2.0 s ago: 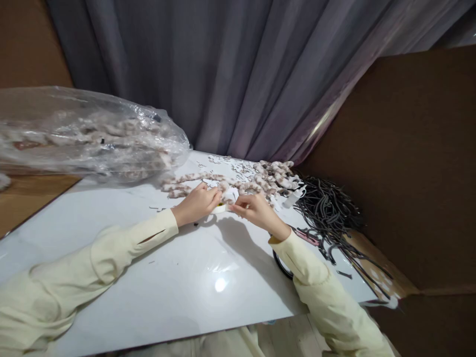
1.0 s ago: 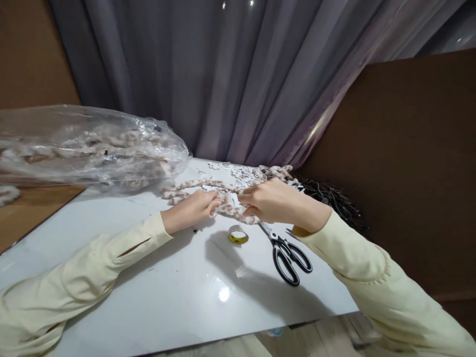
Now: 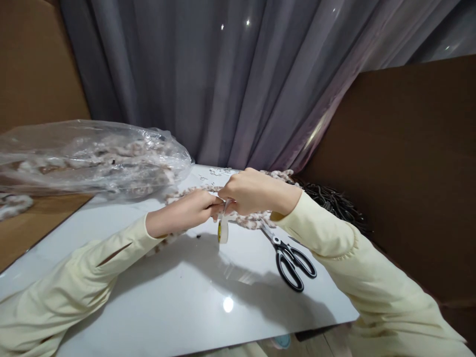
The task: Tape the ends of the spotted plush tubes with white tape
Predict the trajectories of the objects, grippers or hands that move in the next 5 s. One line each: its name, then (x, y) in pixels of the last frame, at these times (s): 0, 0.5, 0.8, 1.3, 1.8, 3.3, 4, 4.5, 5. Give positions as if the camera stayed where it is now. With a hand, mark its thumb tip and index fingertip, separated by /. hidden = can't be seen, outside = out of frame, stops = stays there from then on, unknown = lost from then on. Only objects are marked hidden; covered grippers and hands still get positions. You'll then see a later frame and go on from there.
white tape roll with yellow core: (223, 231) (217, 230) (220, 231) (220, 248) (218, 251) (223, 239) (222, 236) (222, 233) (227, 231)
spotted plush tube: (195, 224) (190, 229) (179, 235) (172, 243) hidden (197, 243) (193, 243) (216, 215) (218, 214)
left hand: (222, 207)/(221, 219) (215, 212)/(218, 219) (214, 212)/(220, 203) (217, 220)/(226, 210) unknown
right hand: (230, 204)/(232, 204) (227, 206)/(231, 204) (219, 210)/(228, 199) (227, 221)/(232, 207) (229, 226)/(220, 212) (235, 211)/(250, 209) (237, 211)/(231, 208) (237, 210)/(231, 215) (234, 207)/(234, 214)

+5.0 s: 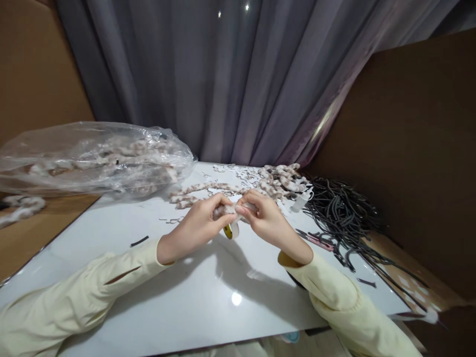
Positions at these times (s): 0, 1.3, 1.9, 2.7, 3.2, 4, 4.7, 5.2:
white tape roll with yellow core: (231, 229) (232, 241) (230, 242) (245, 199) (249, 198) (252, 204) (250, 220) (240, 237)
spotted plush tube: (221, 212) (201, 244) (207, 250) (209, 247) (222, 222) (225, 225) (208, 245) (227, 228)
left hand: (237, 213)/(233, 212) (236, 220)/(231, 226) (241, 228)/(236, 234) (239, 226)/(230, 234) (231, 226)/(231, 227) (236, 232)/(237, 233) (237, 226)/(230, 233) (231, 227)/(239, 224)
right hand: (237, 205)/(238, 211) (243, 225)/(230, 217) (235, 241)/(230, 239) (248, 213)/(239, 198) (250, 211)/(249, 193) (252, 220)/(246, 211) (257, 228)/(250, 225) (264, 234)/(256, 224)

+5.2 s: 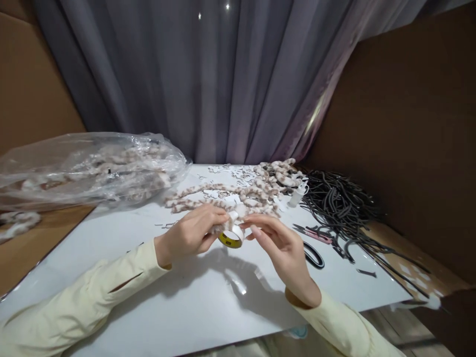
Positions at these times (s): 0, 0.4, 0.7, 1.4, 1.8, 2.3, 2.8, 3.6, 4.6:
white tape roll with yellow core: (231, 236) (238, 252) (245, 257) (242, 249) (241, 245) (239, 245) (236, 240) (241, 236) (234, 247)
spotted plush tube: (218, 228) (238, 216) (238, 217) (223, 225) (230, 217) (231, 215) (226, 216) (208, 239) (198, 252)
left hand: (222, 227)/(230, 224) (223, 234)/(232, 232) (223, 235)/(231, 235) (230, 230)/(234, 219) (229, 222)/(236, 218) (230, 222)/(236, 220) (234, 215)/(234, 217) (236, 220)/(232, 231) (232, 232)/(225, 239)
right hand: (255, 231)/(247, 222) (239, 228)/(230, 232) (239, 228)/(237, 239) (238, 224)/(234, 234) (240, 221)/(235, 232) (237, 221)/(231, 230) (236, 219)/(229, 226) (239, 219)/(245, 202) (229, 240)/(234, 230)

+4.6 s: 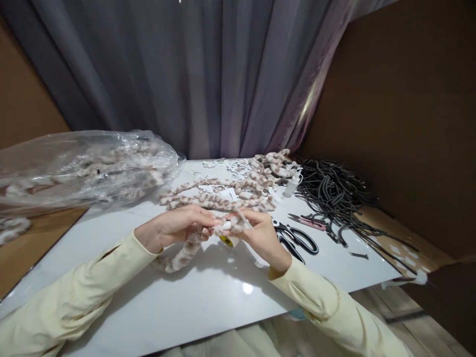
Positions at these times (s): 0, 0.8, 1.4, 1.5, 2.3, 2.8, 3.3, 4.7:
white tape roll with yellow core: (228, 239) (231, 245) (221, 235) (221, 237) (218, 210) (209, 193) (209, 198) (214, 204)
spotted plush tube: (192, 246) (219, 213) (185, 245) (186, 245) (186, 220) (187, 215) (189, 234) (201, 187)
left hand: (225, 224)/(218, 231) (228, 220)/(226, 219) (225, 212)/(218, 225) (225, 212)/(217, 225) (217, 214)/(215, 222) (213, 195)/(208, 207) (202, 191)/(213, 197) (194, 188)/(207, 177)
right hand: (223, 232)/(228, 222) (225, 226)/(227, 220) (244, 209)/(241, 193) (235, 217)/(232, 202) (226, 194)/(215, 199) (223, 201)/(217, 207) (218, 216)/(224, 212) (231, 194)/(221, 183)

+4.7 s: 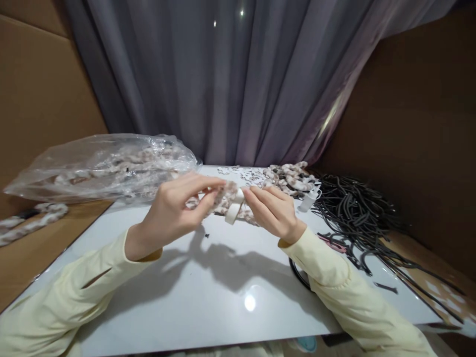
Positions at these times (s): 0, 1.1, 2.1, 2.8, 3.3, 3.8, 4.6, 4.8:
white tape roll with yellow core: (233, 212) (231, 232) (231, 187) (232, 185) (235, 193) (234, 206) (248, 224) (259, 211)
spotted plush tube: (222, 194) (227, 213) (213, 221) (211, 226) (207, 232) (220, 206) (231, 193) (230, 195)
left hand: (217, 195)/(230, 185) (230, 214)/(218, 229) (232, 194)/(243, 204) (237, 205)/(242, 203) (233, 205)/(237, 216) (223, 207)/(223, 213) (220, 201)/(228, 198) (219, 201)/(226, 198)
right hand: (249, 204)/(242, 193) (229, 221)/(230, 224) (237, 205)/(229, 205) (242, 201)/(242, 204) (243, 202)/(238, 210) (226, 230)/(229, 231) (240, 250)/(244, 257) (266, 227)/(253, 237)

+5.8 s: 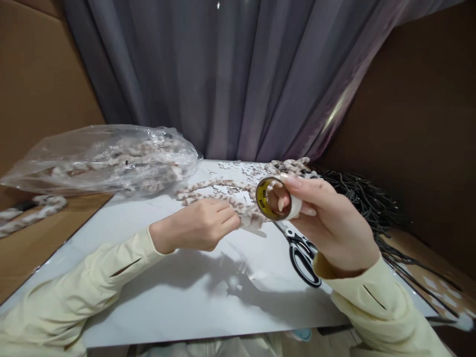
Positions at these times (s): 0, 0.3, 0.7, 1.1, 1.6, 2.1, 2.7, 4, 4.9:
white tape roll with yellow core: (278, 198) (287, 223) (264, 263) (255, 262) (256, 273) (258, 283) (253, 282) (227, 234) (214, 237)
spotted plush tube: (249, 218) (245, 211) (249, 206) (245, 218) (259, 222) (258, 230) (259, 233) (202, 243) (195, 237)
black and white scissors: (300, 250) (300, 250) (300, 250) (300, 250) (300, 250) (300, 250) (300, 250) (302, 249) (360, 256)
left hand: (229, 220)/(223, 231) (227, 218)/(221, 231) (235, 213)/(226, 229) (244, 214)/(224, 228) (241, 231)/(234, 246) (242, 232)/(232, 238) (245, 238)/(234, 249) (248, 216)/(222, 227) (237, 216)/(211, 217)
right hand: (283, 178)/(303, 216) (295, 213)/(292, 248) (261, 282)/(269, 303) (251, 278)/(255, 295) (259, 238)/(264, 238) (253, 238)/(253, 256) (247, 237)/(248, 239) (309, 252)/(312, 254) (359, 261)/(361, 253)

